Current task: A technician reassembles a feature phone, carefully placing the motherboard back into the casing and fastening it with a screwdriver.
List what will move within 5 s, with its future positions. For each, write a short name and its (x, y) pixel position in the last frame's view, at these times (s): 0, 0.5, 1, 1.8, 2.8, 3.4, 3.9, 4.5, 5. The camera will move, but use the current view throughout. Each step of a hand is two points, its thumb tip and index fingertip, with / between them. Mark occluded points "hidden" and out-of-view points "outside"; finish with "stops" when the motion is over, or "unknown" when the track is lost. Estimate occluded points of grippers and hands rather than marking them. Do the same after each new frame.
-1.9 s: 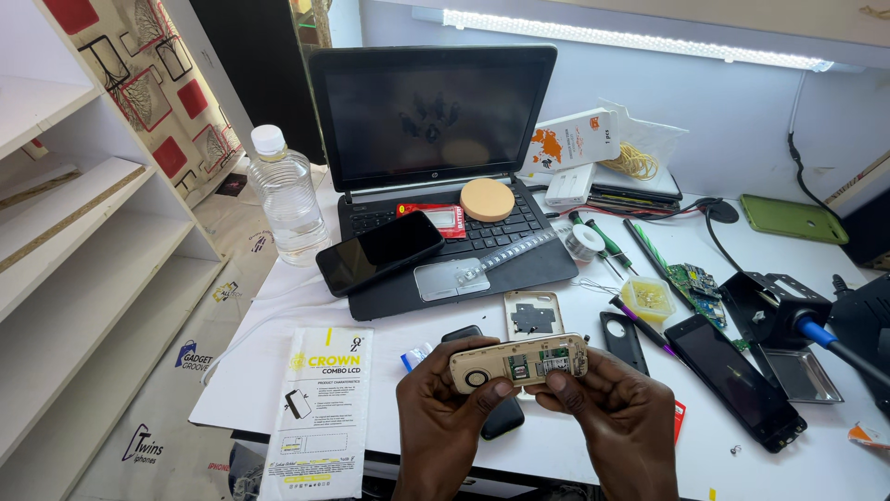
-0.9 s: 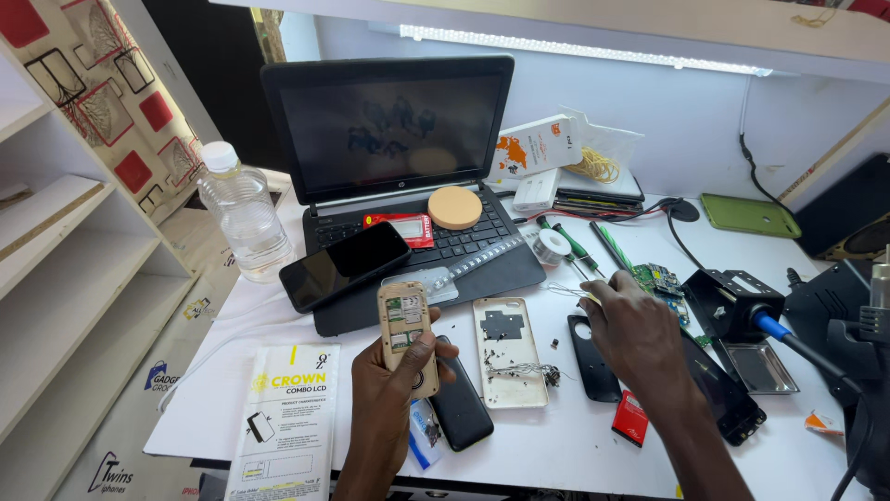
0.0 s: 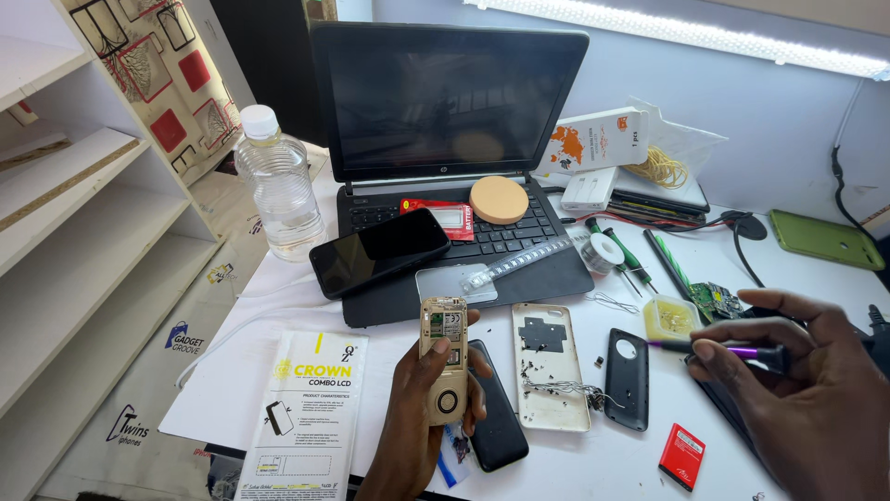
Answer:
gold feature phone body: (444, 360) (450, 363) (449, 366) (454, 367) (455, 369) (454, 372) (456, 372) (453, 371) (471, 377)
purple and black screwdriver: (744, 355) (592, 374) (669, 343) (596, 395) (598, 399) (570, 413) (578, 386) (548, 399) (577, 380)
tangled thin silver wire: (559, 388) (548, 389) (616, 342) (621, 336) stops
left hand: (444, 340)/(477, 313) (455, 348)/(482, 317) (420, 338)/(483, 321) (435, 337)/(489, 325) (453, 344)/(493, 329) (437, 341)/(491, 329) (438, 341)/(491, 331) (413, 340)/(491, 330) (451, 351)/(509, 335)
right hand: (702, 340)/(742, 303) (569, 386)/(575, 373) (639, 345)/(649, 342) (626, 375)/(597, 383) (625, 377)/(597, 389) (542, 417)/(556, 418) (564, 388)/(575, 390) (546, 404)/(538, 393) (570, 383)/(571, 383)

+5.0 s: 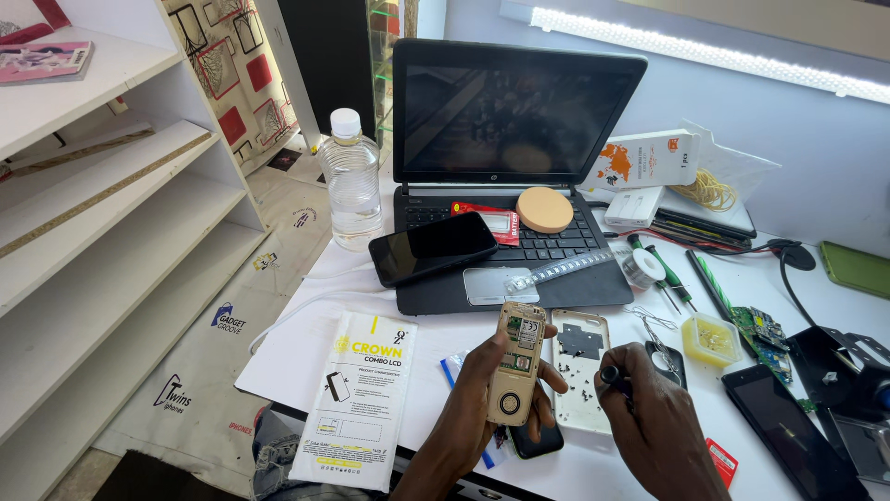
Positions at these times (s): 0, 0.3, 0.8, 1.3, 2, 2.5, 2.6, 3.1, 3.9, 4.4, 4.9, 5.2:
gold feature phone body: (517, 363) (533, 368) (513, 361) (504, 354) (505, 356) (506, 355) (505, 353) (502, 354) (501, 355) (514, 360) (466, 346) (464, 348)
purple and black screwdriver: (616, 379) (618, 418) (627, 405) (669, 420) (630, 422) (630, 421) (631, 422) (608, 415) (605, 411) (630, 417) (666, 381) (622, 375)
left hand: (502, 336)/(554, 329) (575, 374)/(575, 350) (563, 367)/(554, 333) (553, 353)/(544, 322) (553, 354)/(542, 324) (553, 353)/(543, 322) (555, 356)/(543, 324) (552, 355)/(538, 323) (550, 351)/(536, 323) (511, 324)/(547, 322) (427, 324)/(490, 307) (420, 325)/(484, 307)
right hand: (608, 383)/(608, 383) (576, 385)/(583, 386) (599, 382)/(588, 361) (664, 375)/(636, 384) (601, 414)/(609, 393) (602, 409)/(607, 393) (612, 397)/(611, 390) (599, 405)/(595, 394) (589, 418)/(604, 369) (601, 398)/(613, 388) (647, 382)/(658, 341) (582, 372)/(581, 363)

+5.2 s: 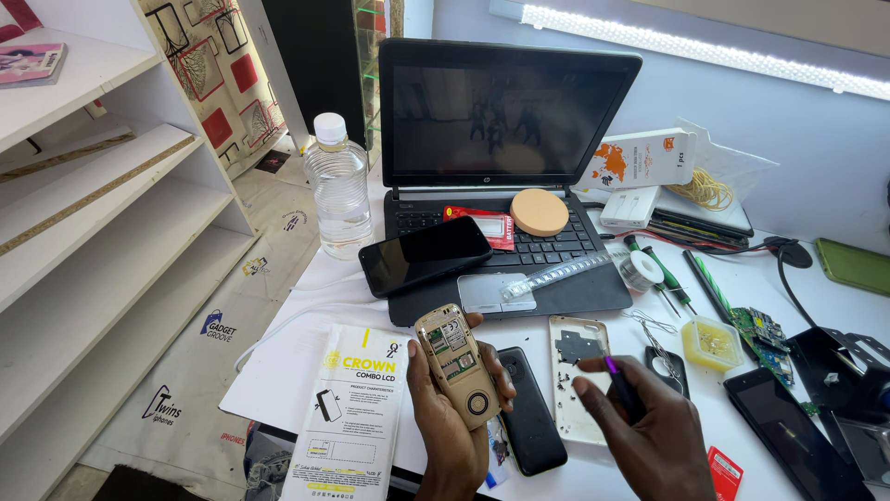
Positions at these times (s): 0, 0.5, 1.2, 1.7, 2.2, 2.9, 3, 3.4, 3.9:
gold feature phone body: (459, 366) (468, 364) (481, 362) (488, 366) (493, 371) (501, 376) stops
purple and black screwdriver: (623, 388) (541, 332) (510, 374) (517, 377) (569, 398) (554, 423) stops
left hand: (413, 343)/(479, 321) (395, 349)/(484, 304) (420, 354)/(487, 305) (425, 354)/(491, 310) (430, 344)/(515, 319) (449, 338)/(533, 328) (452, 339)/(534, 329) (477, 340)/(536, 329) (477, 339)/(538, 332)
right hand: (582, 387)/(581, 376) (526, 334)/(540, 345) (486, 371)/(487, 359) (478, 372)/(496, 374) (562, 410)/(542, 351) (538, 417)/(520, 396) (535, 413)/(522, 401) (536, 421)/(558, 414) (529, 410)/(553, 410)

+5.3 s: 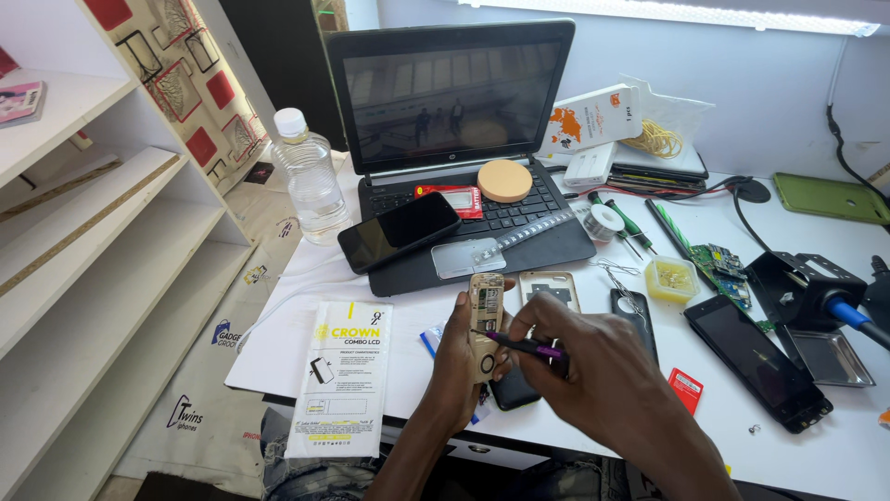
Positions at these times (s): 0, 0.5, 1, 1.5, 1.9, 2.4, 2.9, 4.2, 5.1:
purple and black screwdriver: (524, 347) (536, 349) (515, 365) (555, 346) (533, 370) (594, 375) (640, 394) (638, 368) (663, 380)
left hand: (461, 294)/(510, 283) (465, 294)/(512, 285) (469, 289)/(506, 276) (479, 299)/(525, 289) (476, 302)/(521, 290) (458, 302)/(521, 294) (441, 297)/(498, 288) (506, 323)/(514, 296) (493, 312)/(506, 290)
right hand: (511, 359)/(517, 335) (525, 367)/(526, 344) (490, 365)/(498, 354) (524, 362)/(543, 319) (523, 375)/(528, 341) (568, 382)/(571, 340) (612, 387)/(613, 377) (615, 361)/(616, 349) (650, 373)/(641, 348)

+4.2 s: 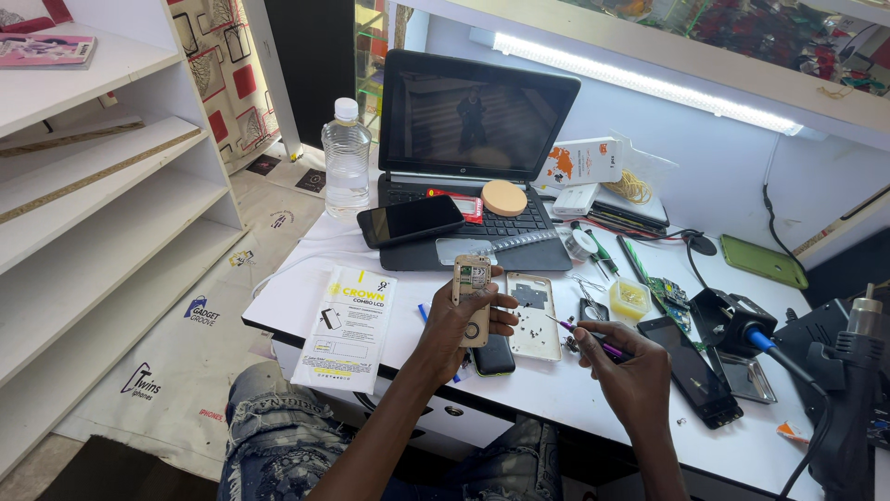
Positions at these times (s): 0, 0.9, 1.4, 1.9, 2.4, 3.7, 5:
gold feature phone body: (473, 301) (470, 299) (467, 300) (453, 291) (478, 305) (466, 296) (549, 265)
purple and black screwdriver: (592, 341) (610, 354) (612, 359) (647, 355) (622, 380) (616, 364) (625, 345)
left hand: (496, 288)/(503, 272) (486, 279)/(497, 268) (481, 277)/(494, 269) (436, 265)/(472, 256) (475, 277)/(505, 275) (468, 272)/(493, 269) (575, 303)/(562, 271)
right hand: (576, 332)/(577, 326) (601, 346)/(596, 330) (609, 350)/(600, 337) (651, 354)/(644, 339) (618, 371)/(606, 359) (616, 356)/(607, 347) (617, 332)/(604, 325)

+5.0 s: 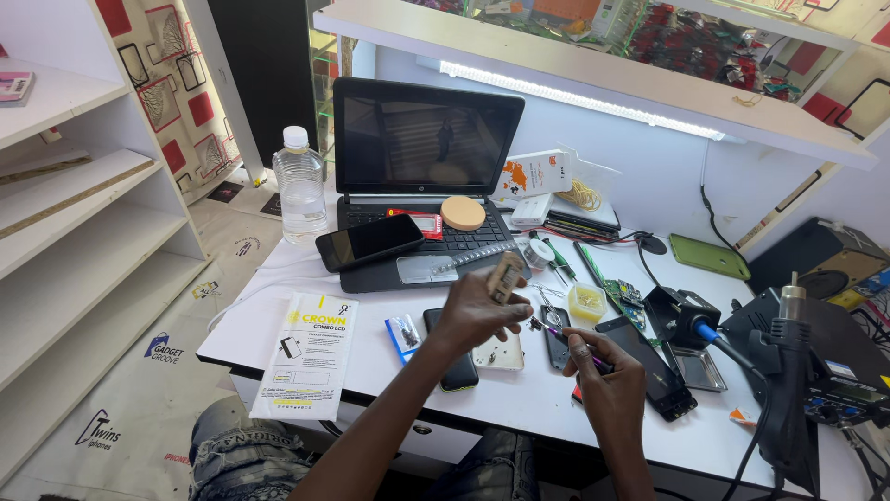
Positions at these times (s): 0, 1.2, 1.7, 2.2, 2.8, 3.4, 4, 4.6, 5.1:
gold feature phone body: (505, 278) (412, 303) (404, 309) (412, 310) (414, 311) (414, 312) (420, 314) (415, 308) (425, 315)
purple and black screwdriver: (580, 351) (569, 357) (543, 364) (546, 352) (524, 334) (523, 333) (526, 336) (525, 324) (520, 333)
left hand: (531, 314)/(518, 284) (435, 285)/(436, 273) (409, 285)/(422, 275) (419, 286)/(431, 278) (423, 286)/(434, 280) (421, 287)/(436, 282) (435, 292)/(444, 284) (442, 295)/(440, 282) (453, 305)/(450, 291)
right hand: (571, 339)/(561, 333) (564, 349)/(556, 335) (528, 362)/(526, 344) (534, 349)/(529, 334) (511, 331)/(507, 320) (515, 330)/(507, 316) (512, 331)/(507, 320) (511, 314)/(509, 305) (510, 326)/(507, 314)

